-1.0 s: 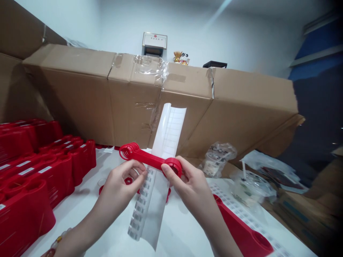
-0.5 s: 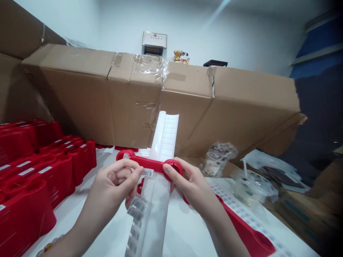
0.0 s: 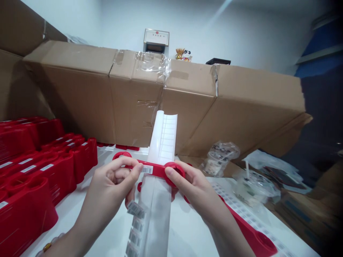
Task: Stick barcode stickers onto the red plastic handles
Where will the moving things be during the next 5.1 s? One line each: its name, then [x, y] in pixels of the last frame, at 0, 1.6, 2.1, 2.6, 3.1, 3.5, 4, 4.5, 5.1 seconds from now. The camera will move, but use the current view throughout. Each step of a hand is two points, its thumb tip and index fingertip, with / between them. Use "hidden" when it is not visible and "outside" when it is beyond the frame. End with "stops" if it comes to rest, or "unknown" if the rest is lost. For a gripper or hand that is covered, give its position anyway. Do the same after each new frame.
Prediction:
white barcode sticker sheet: [159, 186] [155, 182] [156, 181] [159, 183] [164, 182] [162, 180] [164, 187] [160, 188] [159, 187]
small barcode sticker: [147, 169] [145, 164] [145, 165] [152, 173] [159, 180] [186, 203] hidden hidden hidden
small barcode sticker: [136, 210] [90, 127] [122, 133] [125, 139] [128, 144] [131, 148] [131, 168] [146, 174] [146, 173]
small barcode sticker: hidden hidden hidden hidden hidden hidden [115, 199] [130, 215] [134, 209]
left hand: [144, 161]/[140, 174] [134, 160]/[86, 157] [132, 154]/[111, 143] [134, 157]/[140, 152] [137, 156]/[146, 159] [132, 154]/[137, 164] [126, 163]/[121, 159] [144, 165]/[134, 164] [145, 162]/[135, 164]
right hand: [162, 164]/[163, 179] [160, 161]/[161, 175] [163, 162]/[162, 178] [169, 168]/[168, 176] [175, 165]/[175, 176] [177, 167]/[175, 177] [177, 168]/[179, 181] [172, 169]/[171, 183] [170, 168]/[167, 181]

